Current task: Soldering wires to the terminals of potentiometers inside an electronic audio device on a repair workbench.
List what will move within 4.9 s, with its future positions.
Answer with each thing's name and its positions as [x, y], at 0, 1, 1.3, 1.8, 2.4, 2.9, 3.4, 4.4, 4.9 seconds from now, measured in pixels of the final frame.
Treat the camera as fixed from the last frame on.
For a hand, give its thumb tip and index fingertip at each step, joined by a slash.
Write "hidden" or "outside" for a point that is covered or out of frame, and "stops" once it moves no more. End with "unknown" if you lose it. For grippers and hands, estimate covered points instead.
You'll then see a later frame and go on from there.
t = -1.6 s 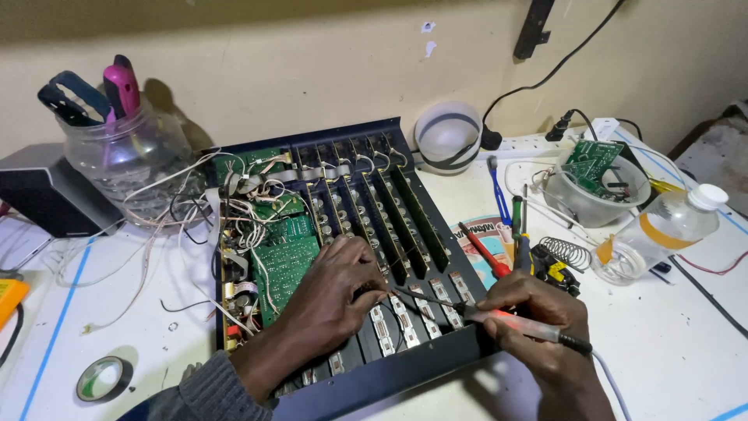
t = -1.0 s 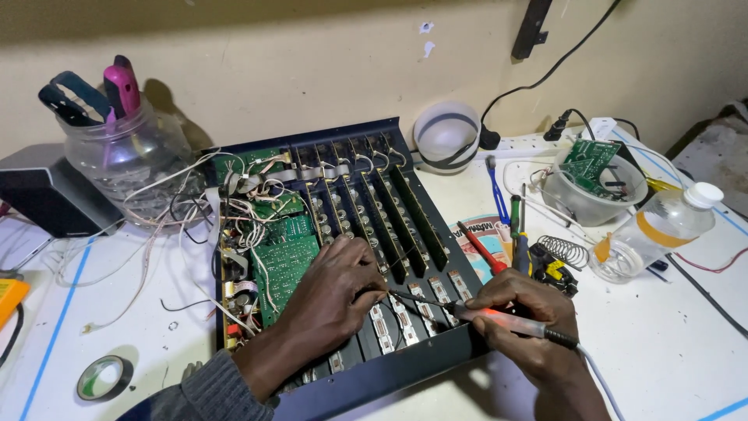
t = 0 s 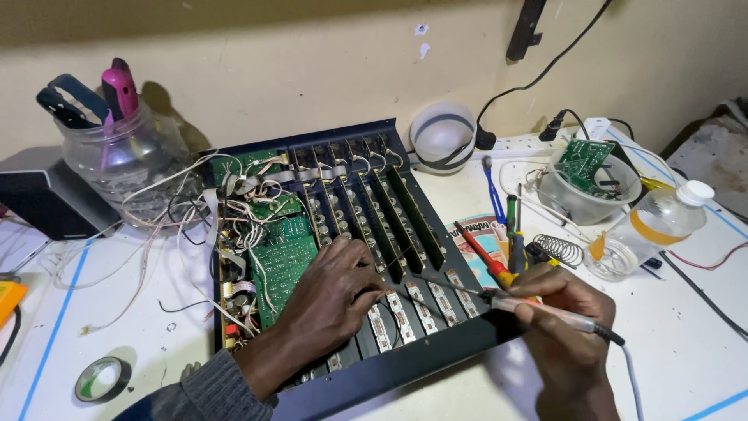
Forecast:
soldering iron with translucent red handle: [532, 308] [549, 295] [548, 295] [546, 294] [546, 293] [544, 292] [538, 290] [483, 305] [492, 314]
left hand: [380, 297]/[383, 291] [381, 297]/[383, 292] [379, 298]/[383, 291] [380, 300]/[383, 292] [381, 299]/[384, 290] [383, 298]/[384, 292] [385, 298]/[386, 293] [372, 297]/[372, 286] [170, 270]/[189, 251]
right hand: [524, 312]/[519, 293] [555, 292]/[547, 281] [555, 294]/[548, 283] [552, 295]/[544, 281] [552, 295]/[545, 280] [552, 294]/[546, 279] [541, 290]/[537, 279] [468, 286]/[477, 269] [475, 286]/[469, 268]

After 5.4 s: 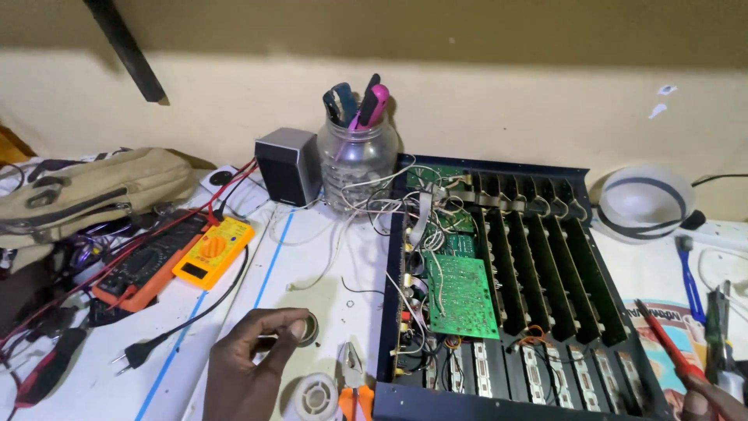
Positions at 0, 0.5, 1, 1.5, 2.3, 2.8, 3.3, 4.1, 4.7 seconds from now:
soldering iron with translucent red handle: outside [728, 396] outside outside [675, 406] [689, 410] [681, 408] [697, 409] [667, 399]
small white connector with yellow, orange and black wires: [367, 291] [343, 288] [313, 283] [535, 338] [562, 374] [568, 390] [561, 375] [582, 362] [570, 361]
left hand: [299, 325]/[305, 316] [383, 330]/[387, 314] [324, 294]/[321, 306] [555, 352]/[557, 343] [591, 391]/[586, 375] [598, 391]/[592, 398] [578, 368]/[570, 374] [472, 270]/[482, 262] outside/[325, 374]

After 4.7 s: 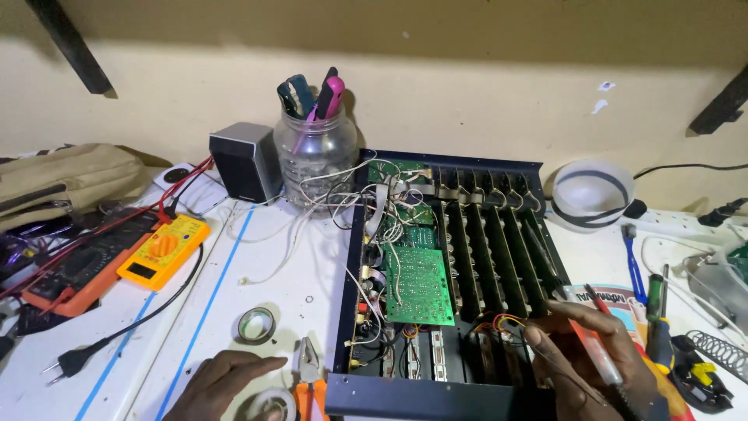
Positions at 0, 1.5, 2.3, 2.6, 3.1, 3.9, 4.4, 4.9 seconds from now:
soldering iron with translucent red handle: [591, 346] [598, 325] [638, 320] [688, 323] [681, 348] stops
white spool of solder wire: [270, 407] [479, 303] [468, 290] [470, 289] [478, 293] [478, 292] [483, 295] [486, 296]
small white connector with yellow, orange and black wires: [514, 324] [529, 303] [523, 277] [525, 266] [530, 267] [532, 267] [535, 272] [537, 272]
left hand: [274, 407]/[282, 358] [523, 308]/[504, 316] [511, 293]/[499, 299] [513, 294]/[500, 300] [523, 300]/[509, 307] [523, 303]/[510, 308] [526, 306]/[510, 311] [528, 307]/[512, 314]
right hand: [528, 330]/[550, 305] [548, 306]/[563, 283] [624, 311]/[622, 273] [700, 325]/[675, 310] [697, 364]/[677, 340] stops

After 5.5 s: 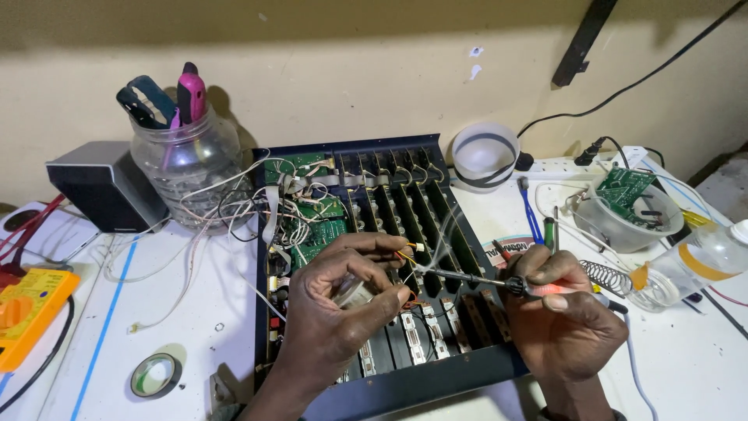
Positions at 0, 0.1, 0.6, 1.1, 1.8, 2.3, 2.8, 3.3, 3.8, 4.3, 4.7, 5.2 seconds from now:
soldering iron with translucent red handle: [549, 289] [550, 289] [546, 287] [544, 290] [542, 289] [508, 293] [529, 285] [511, 300] [547, 286] [538, 285] [522, 290] [574, 283]
white spool of solder wire: [352, 292] [352, 293] [351, 292] [352, 292] [351, 292] [384, 325] [182, 371] [168, 418] stops
small white connector with yellow, orange and black wires: [408, 253] [411, 249] [411, 246] [412, 248] [410, 248] [452, 308] [466, 296] [444, 314] [480, 276] [475, 268] [475, 280] [444, 286]
left hand: [405, 291]/[391, 297] [402, 289]/[391, 298] [402, 285]/[392, 293] [402, 284]/[392, 294] [402, 282]/[393, 294] [437, 333]/[417, 343] [238, 340]/[232, 359] [374, 328]/[375, 303] [473, 280]/[466, 257] [472, 283]/[470, 257] [473, 279]/[470, 277] [429, 288]/[439, 298]
right hand: [559, 303]/[542, 285] [560, 302]/[545, 285] [554, 300]/[540, 282] [553, 303]/[540, 283] [552, 303]/[540, 282] [461, 296]/[469, 257] [478, 300]/[490, 252] [453, 314]/[460, 270] [492, 288]/[501, 246] [491, 276]/[491, 247] [484, 276]/[481, 251] [547, 270]/[547, 244]

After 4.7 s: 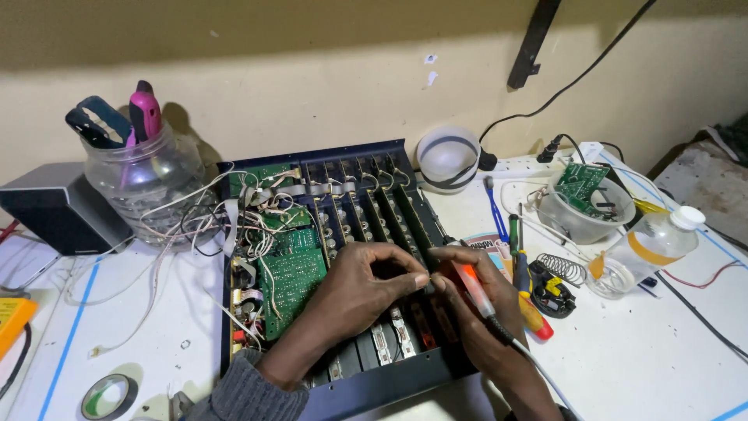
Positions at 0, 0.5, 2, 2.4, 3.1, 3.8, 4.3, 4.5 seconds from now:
soldering iron with translucent red handle: [472, 289] [522, 279] [523, 310] [529, 308] [492, 278] [556, 295] [536, 308] [523, 306]
small white connector with yellow, orange and black wires: [429, 282] [407, 289] [427, 277] [422, 279] [443, 259] [422, 278] stops
left hand: [426, 281]/[424, 279] [392, 292]/[402, 302] [405, 280]/[427, 264] [403, 280]/[422, 261] [436, 270]/[436, 236] [399, 278]/[426, 261] [405, 281]/[431, 257] [405, 284]/[433, 260]
right hand: [435, 277]/[434, 253] [495, 268]/[497, 243] [508, 312]/[496, 302] [518, 308]/[506, 299] [452, 267]/[455, 241] [532, 303]/[535, 278] [522, 312]/[513, 297] [509, 307]/[502, 297]

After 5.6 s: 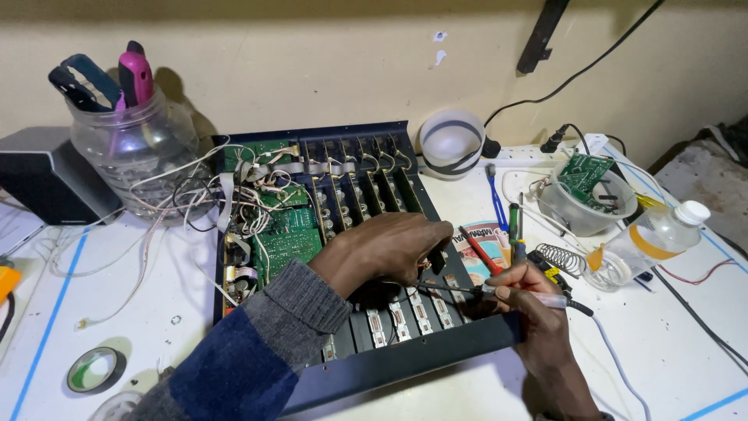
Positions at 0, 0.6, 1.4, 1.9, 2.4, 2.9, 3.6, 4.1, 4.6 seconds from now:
soldering iron with translucent red handle: [518, 296] [517, 296] [517, 296] [516, 295] [516, 296] [541, 297] [558, 293] [554, 293] [533, 295]
left hand: [404, 271]/[432, 252] [406, 271]/[434, 251] [405, 271]/[440, 242] [403, 267]/[439, 243] [404, 271]/[440, 242] [404, 270]/[439, 242] [404, 269]/[442, 239] stops
right hand: [503, 292]/[496, 286] [503, 292]/[494, 287] [501, 292]/[496, 287] [501, 291]/[495, 288] [500, 291]/[497, 287] [527, 292]/[520, 287] [552, 290]/[537, 278] [552, 287]/[540, 276] [519, 295]/[516, 289]

